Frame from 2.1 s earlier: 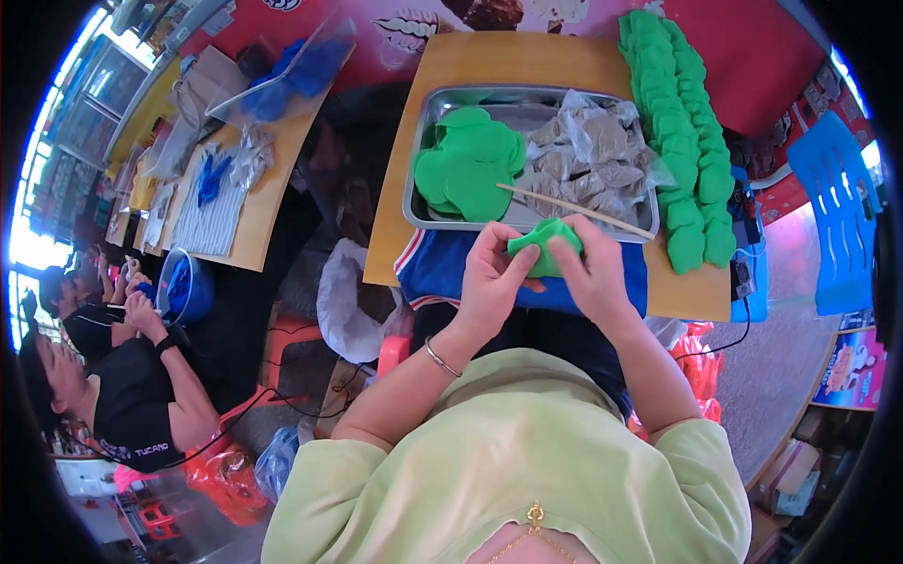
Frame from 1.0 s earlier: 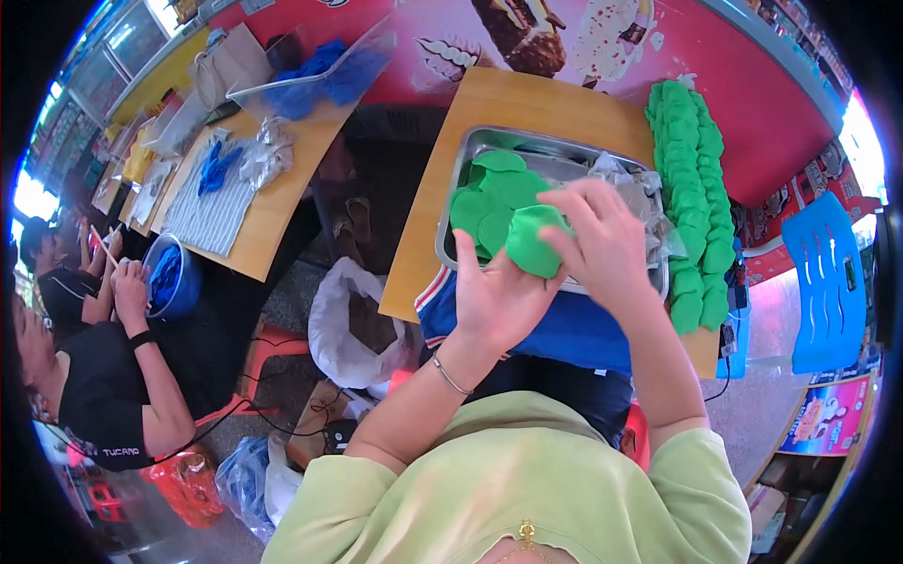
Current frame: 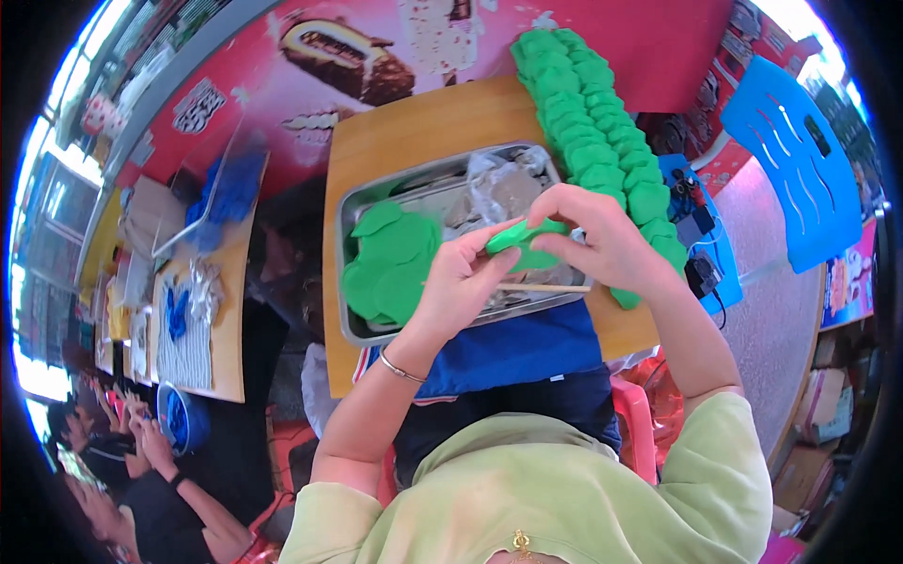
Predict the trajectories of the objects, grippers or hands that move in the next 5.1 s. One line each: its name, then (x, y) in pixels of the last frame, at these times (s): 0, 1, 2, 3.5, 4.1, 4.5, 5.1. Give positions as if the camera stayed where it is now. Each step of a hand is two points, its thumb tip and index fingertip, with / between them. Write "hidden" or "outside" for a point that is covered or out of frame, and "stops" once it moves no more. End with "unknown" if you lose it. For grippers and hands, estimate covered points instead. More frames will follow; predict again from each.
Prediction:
green fabric piece: (525, 243) (615, 164) (592, 78) stops
green fabric piece: hidden hidden hidden (417, 285) (411, 269) (457, 293) (463, 291)
wooden stick: (533, 288) (533, 288) (533, 288) (489, 287) (524, 284) (537, 276) (537, 276)
left hand: (521, 247)/(529, 220) (619, 170)/(611, 148) (471, 254)/(474, 245) (417, 281)/(411, 270) (377, 260)/(387, 259) (417, 306)/(431, 295) (447, 311)/(438, 311)
right hand: (547, 241)/(547, 222) (636, 143)/(638, 145) (600, 58)/(603, 61) (513, 291)/(513, 283) (498, 297)/(494, 270) (480, 297)/(475, 275) (488, 296)/(485, 281)

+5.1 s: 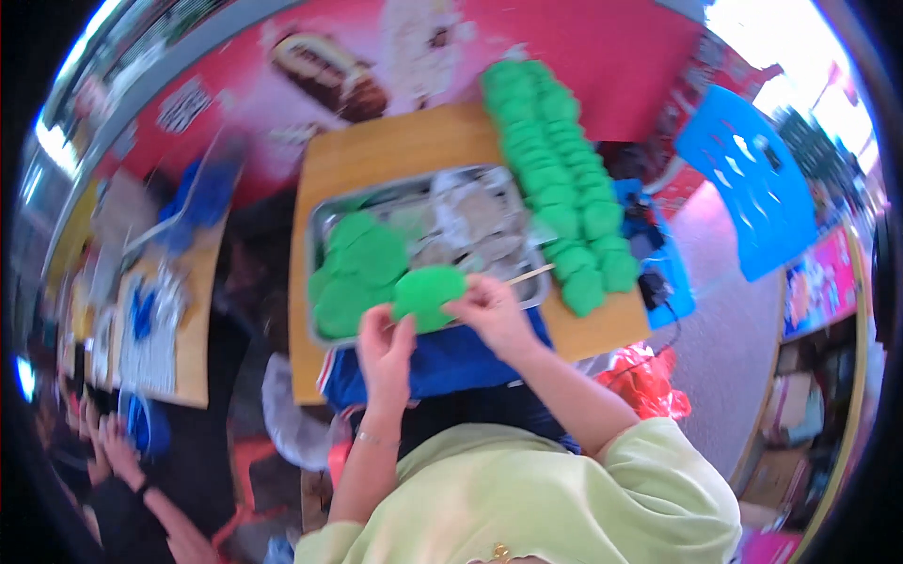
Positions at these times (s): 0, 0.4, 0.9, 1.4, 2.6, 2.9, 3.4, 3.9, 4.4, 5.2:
green fabric piece: (429, 296) (420, 316) (430, 318) (418, 317) (439, 317) (432, 318) (436, 323) (438, 316) (436, 317) (444, 325)
left hand: (413, 315)/(404, 315) (411, 313)/(396, 309) (419, 325)/(392, 316) (449, 338)/(434, 326) (440, 324)/(432, 319) (438, 329)/(436, 328) (447, 333)/(438, 333) (435, 330)/(429, 316) (443, 322)/(439, 323) (457, 338)/(440, 335)
right hand: (452, 302)/(450, 287) (446, 316)/(440, 299) (448, 314)/(442, 300) (444, 321)/(439, 307) (450, 322)/(449, 316) (453, 317)/(453, 310) (447, 322)/(447, 317) (450, 326)/(453, 316) (453, 318)/(453, 310) (458, 311)/(456, 307)

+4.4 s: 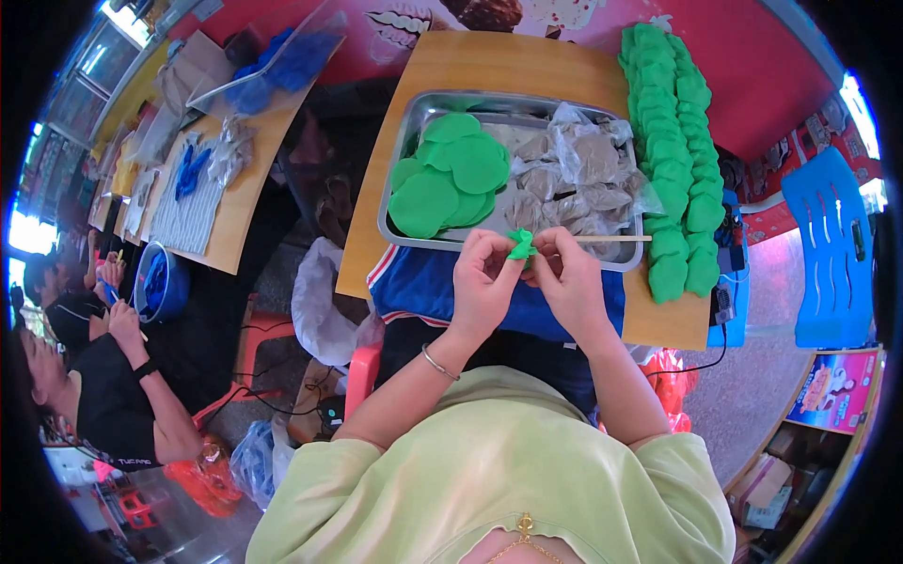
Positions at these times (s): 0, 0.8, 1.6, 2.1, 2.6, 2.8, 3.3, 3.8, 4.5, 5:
green fabric piece: (521, 245) (534, 256) (528, 231) (531, 229) (533, 233) (528, 231) (517, 211) (498, 213) (505, 172) (507, 188)
left hand: (527, 253)/(522, 252) (545, 275)/(528, 265) (517, 249)/(516, 239) (541, 255)/(533, 247) (547, 264)/(537, 269) (531, 253)/(520, 251) (519, 230)/(521, 230) (497, 206)/(488, 199) (509, 188)/(500, 183) (502, 180)/(498, 178)
right hand: (538, 252)/(541, 243) (553, 246)/(552, 241) (536, 266)/(541, 254) (562, 246)/(564, 233) (556, 248)/(559, 236) (549, 250)/(552, 238) (540, 216)/(540, 199) (512, 221)/(512, 197) (529, 176)/(525, 153) (528, 186)/(528, 168)

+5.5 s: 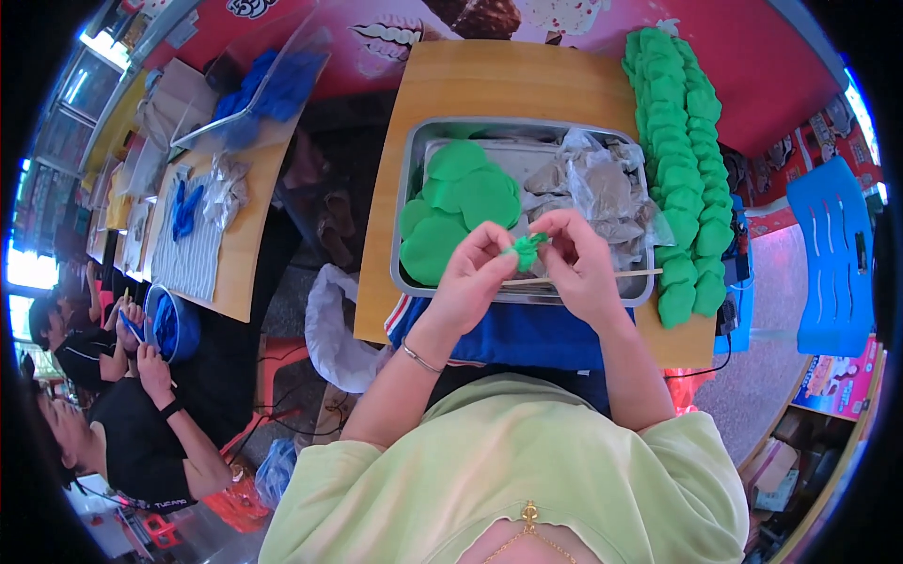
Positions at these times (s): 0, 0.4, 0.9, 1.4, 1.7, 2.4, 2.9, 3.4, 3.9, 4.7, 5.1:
green fabric piece: (526, 251) (531, 240) (525, 265) (520, 273) (519, 252) (517, 267) (501, 255) (520, 250) (499, 288) (505, 266) (467, 272)
left hand: (520, 249)/(511, 243) (532, 249)/(524, 241) (509, 248)/(512, 256) (522, 277)/(522, 279) (515, 255)/(512, 260) (508, 257)/(511, 255) (471, 242)/(485, 239) (502, 256)/(513, 260) (481, 265)/(503, 283) (495, 262)/(498, 246) (462, 273)/(460, 248)
right hand: (546, 244)/(544, 226) (547, 235)/(548, 218) (545, 258)/(544, 235) (541, 263)/(543, 244) (537, 261)/(544, 248) (546, 258)/(545, 248) (570, 246)/(569, 238) (539, 244)/(546, 230) (533, 262)/(532, 248) (559, 287)/(560, 272) (600, 280)/(601, 270)

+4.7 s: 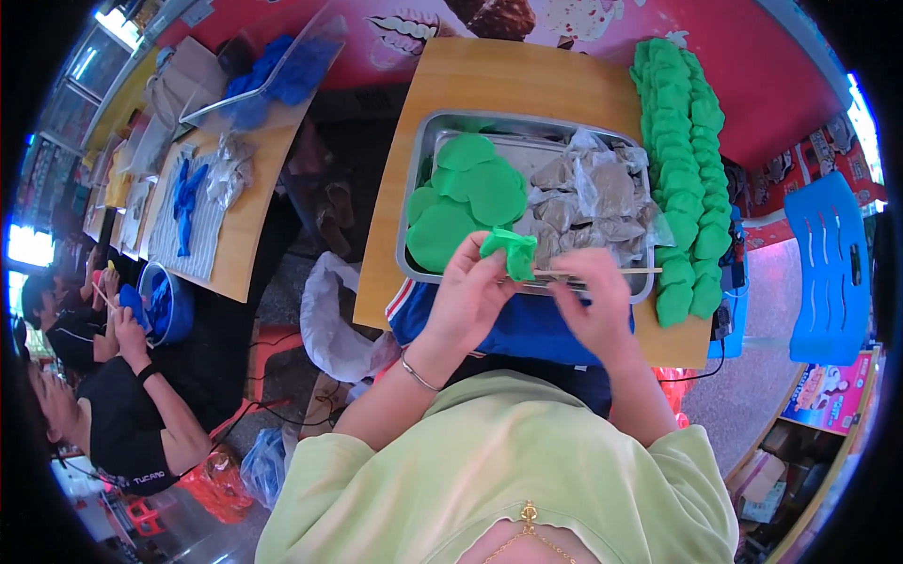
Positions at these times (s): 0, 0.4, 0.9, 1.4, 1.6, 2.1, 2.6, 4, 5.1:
green fabric piece: (511, 252) (474, 256) (469, 252) (472, 247) (494, 259) (510, 263) (509, 250) (524, 257) (508, 272)
wooden stick: (584, 272) (572, 277) (570, 286) (583, 277) (567, 284) (551, 285) (546, 281) (543, 291) (540, 297)
left hand: (502, 248)/(505, 233) (469, 256)/(468, 232) (453, 240)/(466, 224) (456, 239)/(473, 217) (484, 252)/(498, 222) (506, 259)/(511, 230) (483, 246)/(505, 225) (498, 251)/(497, 247) (494, 274)/(501, 256)
right hand: (562, 276)/(565, 260) (600, 275)/(602, 265) (597, 289)/(598, 280) (609, 283)/(611, 272) (589, 292)/(591, 281) (567, 300)/(565, 289) (559, 294)/(556, 287) (559, 299)/(553, 293) (553, 307)/(550, 298)

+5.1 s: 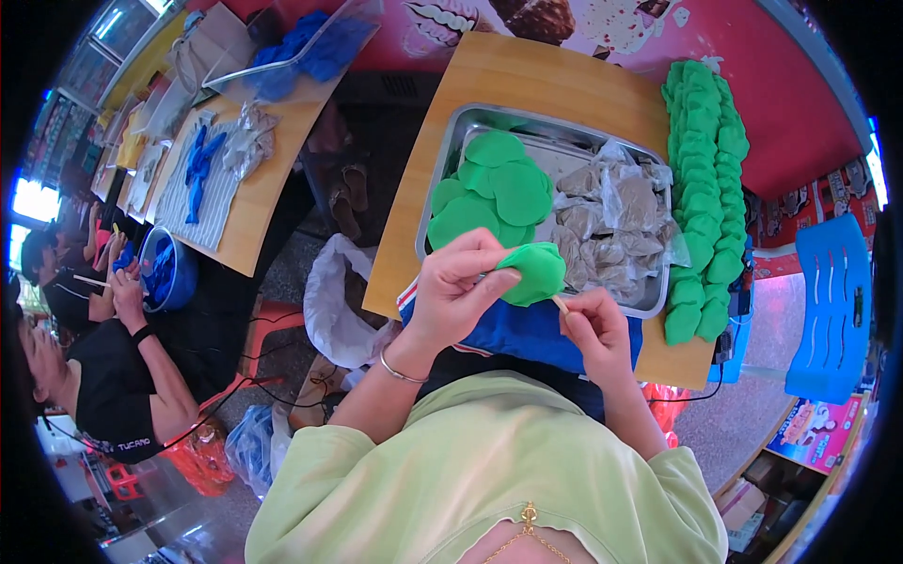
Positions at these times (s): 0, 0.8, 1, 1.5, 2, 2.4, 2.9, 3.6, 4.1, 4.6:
green fabric piece: (532, 274) (533, 263) (528, 265) (525, 256) (532, 263) (534, 267) (525, 265) (500, 262) (469, 248) (517, 276)
wooden stick: (559, 302) (564, 293) (557, 299) (563, 287) (566, 291) (568, 291) (561, 290) (556, 291) (612, 275) (561, 251)
left hand: (518, 274)/(527, 257) (506, 265)/(518, 255) (508, 262)/(520, 252) (511, 259)/(522, 246) (524, 264)/(523, 256) (523, 258)/(523, 258) (509, 248)/(520, 249) (495, 243)/(508, 238) (450, 222)/(454, 221) (533, 287)/(530, 275)
right hand: (569, 312)/(566, 303) (575, 311)/(573, 302) (570, 307)/(568, 297) (578, 298)/(575, 292) (579, 299)/(577, 292) (580, 297)/(576, 290) (575, 307)/(573, 297) (568, 305)/(563, 295) (612, 283)/(589, 289) (537, 269)/(544, 257)

